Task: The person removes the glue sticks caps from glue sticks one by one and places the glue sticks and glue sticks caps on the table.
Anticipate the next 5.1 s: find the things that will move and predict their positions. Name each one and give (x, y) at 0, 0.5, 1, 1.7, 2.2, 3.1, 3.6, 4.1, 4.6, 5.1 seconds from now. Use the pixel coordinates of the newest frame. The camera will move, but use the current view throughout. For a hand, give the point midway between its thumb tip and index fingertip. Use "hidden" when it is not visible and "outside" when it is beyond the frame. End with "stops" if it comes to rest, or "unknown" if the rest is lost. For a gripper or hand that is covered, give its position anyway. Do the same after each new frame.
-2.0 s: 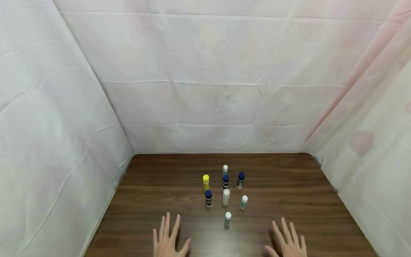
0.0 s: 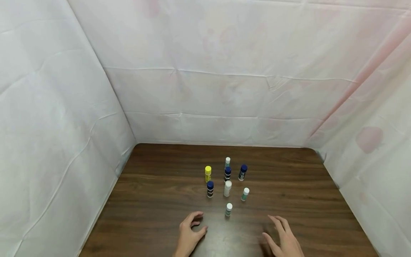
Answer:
small green glue stick: (228, 212) (228, 212) (228, 212) (228, 212) (228, 211) (225, 209) (223, 209) (221, 212) (221, 212) (217, 213)
left hand: (204, 222) (210, 220) (217, 217) (225, 213) (228, 212) (227, 210) (226, 211) (225, 213) (225, 214) (219, 215)
right hand: (266, 227) (263, 225) (258, 224) (249, 218) (242, 214) (234, 210) (229, 210) (228, 214) stops

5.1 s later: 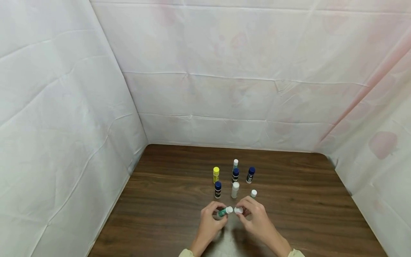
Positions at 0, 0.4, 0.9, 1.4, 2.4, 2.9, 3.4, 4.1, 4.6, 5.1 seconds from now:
small green glue stick: (224, 212) (218, 207) (208, 201) (195, 189) (185, 176) stops
small white glue stick cap: (238, 211) (241, 211) (244, 214) (251, 216) (263, 226) (268, 233) (271, 237) (272, 240) (273, 242) (273, 244)
left hand: (226, 214) (218, 210) (208, 203) (195, 192) (184, 178) (185, 178) (184, 178) (205, 191) (212, 193) (217, 192)
right hand: (236, 214) (238, 214) (242, 217) (247, 219) (260, 229) (266, 236) (268, 239) (269, 242) (271, 244) (271, 247)

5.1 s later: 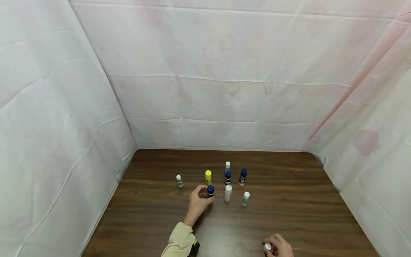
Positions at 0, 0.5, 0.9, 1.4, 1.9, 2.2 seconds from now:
dark blue glue stick: (211, 195) (211, 195) (209, 196) (208, 199) (208, 203) (208, 205)
dark blue glue stick cap: (211, 188) (211, 190) (210, 190) (211, 193) (213, 197) (213, 200)
left hand: (210, 196) (211, 196) (209, 197) (209, 200) (210, 204) (210, 206)
right hand: (266, 249) (266, 250) (264, 248) (266, 242) (261, 233) (257, 229)

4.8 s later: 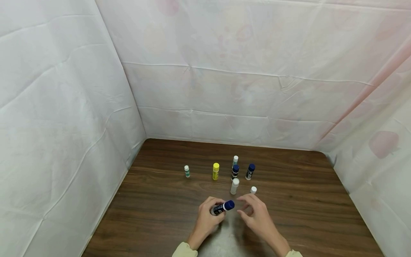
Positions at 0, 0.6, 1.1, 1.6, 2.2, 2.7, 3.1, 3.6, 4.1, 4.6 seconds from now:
dark blue glue stick: (220, 209) (221, 211) (221, 213) (221, 213) (221, 213) (217, 210) (213, 205) (207, 200) (199, 195) (192, 189)
dark blue glue stick cap: (229, 205) (231, 208) (232, 210) (232, 210) (233, 209) (235, 208) (236, 208) (239, 208) (242, 209) (244, 210)
left hand: (224, 210) (226, 213) (226, 214) (227, 215) (226, 215) (220, 211) (216, 207) (208, 201) (199, 196) (193, 191)

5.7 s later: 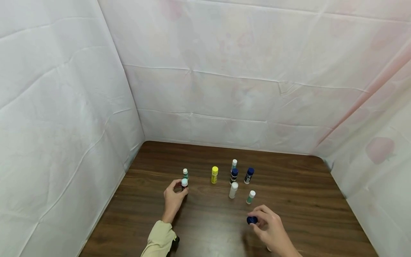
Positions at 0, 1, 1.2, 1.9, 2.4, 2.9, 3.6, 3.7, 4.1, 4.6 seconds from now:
dark blue glue stick cap: hidden (261, 221) (262, 222) (265, 222) (266, 223) (266, 224) (268, 226) (268, 227) stops

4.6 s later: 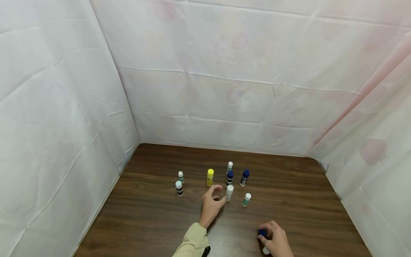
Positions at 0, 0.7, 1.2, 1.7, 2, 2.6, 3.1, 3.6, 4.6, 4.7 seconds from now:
white glue stick: (229, 193) (229, 192) (228, 192) (227, 193) (226, 194) (227, 201) (227, 204) (229, 208) (228, 213) (228, 214)
left hand: (224, 195) (229, 194) (228, 195) (226, 195) (226, 196) (227, 203) (227, 206) (229, 211) (229, 216) (229, 216)
right hand: (259, 236) (258, 236) (261, 233) (262, 227) (261, 224) (258, 220) (255, 215) (248, 213) (233, 217) (232, 217)

